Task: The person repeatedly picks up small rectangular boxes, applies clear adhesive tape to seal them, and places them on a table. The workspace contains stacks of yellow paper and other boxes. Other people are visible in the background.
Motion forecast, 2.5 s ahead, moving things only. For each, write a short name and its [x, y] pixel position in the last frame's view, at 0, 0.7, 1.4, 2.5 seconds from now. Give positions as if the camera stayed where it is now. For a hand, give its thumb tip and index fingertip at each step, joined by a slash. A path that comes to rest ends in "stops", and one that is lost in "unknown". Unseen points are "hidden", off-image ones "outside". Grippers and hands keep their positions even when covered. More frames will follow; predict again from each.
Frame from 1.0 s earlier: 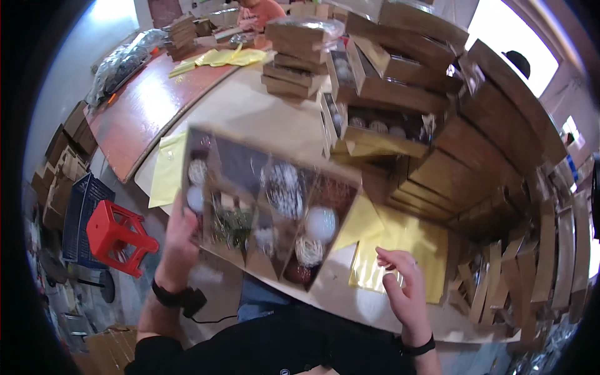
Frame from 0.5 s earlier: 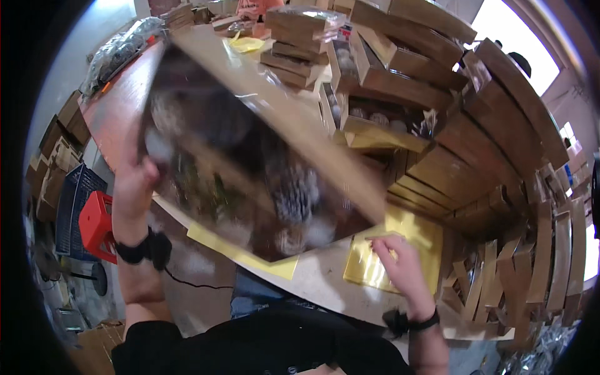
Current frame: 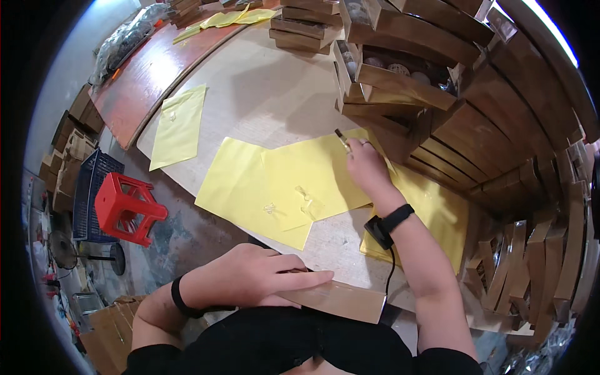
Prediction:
cardboard ornament box with clear window: [333, 298] [350, 274] stops
utility knife: [345, 143] [360, 200] [340, 215] hidden
yellow backing sheet: [319, 178] [324, 186] [320, 186] [329, 163]
yellow backing sheet: [239, 187] [236, 172] [245, 152] [257, 149]
left hand: [296, 309]/[324, 278] [309, 234]/[317, 219] [307, 226]/[306, 218] [363, 227]/[352, 218]
right hand: [348, 153]/[351, 143] [374, 193]/[367, 191] [358, 216]/[345, 210] [357, 215]/[345, 209]

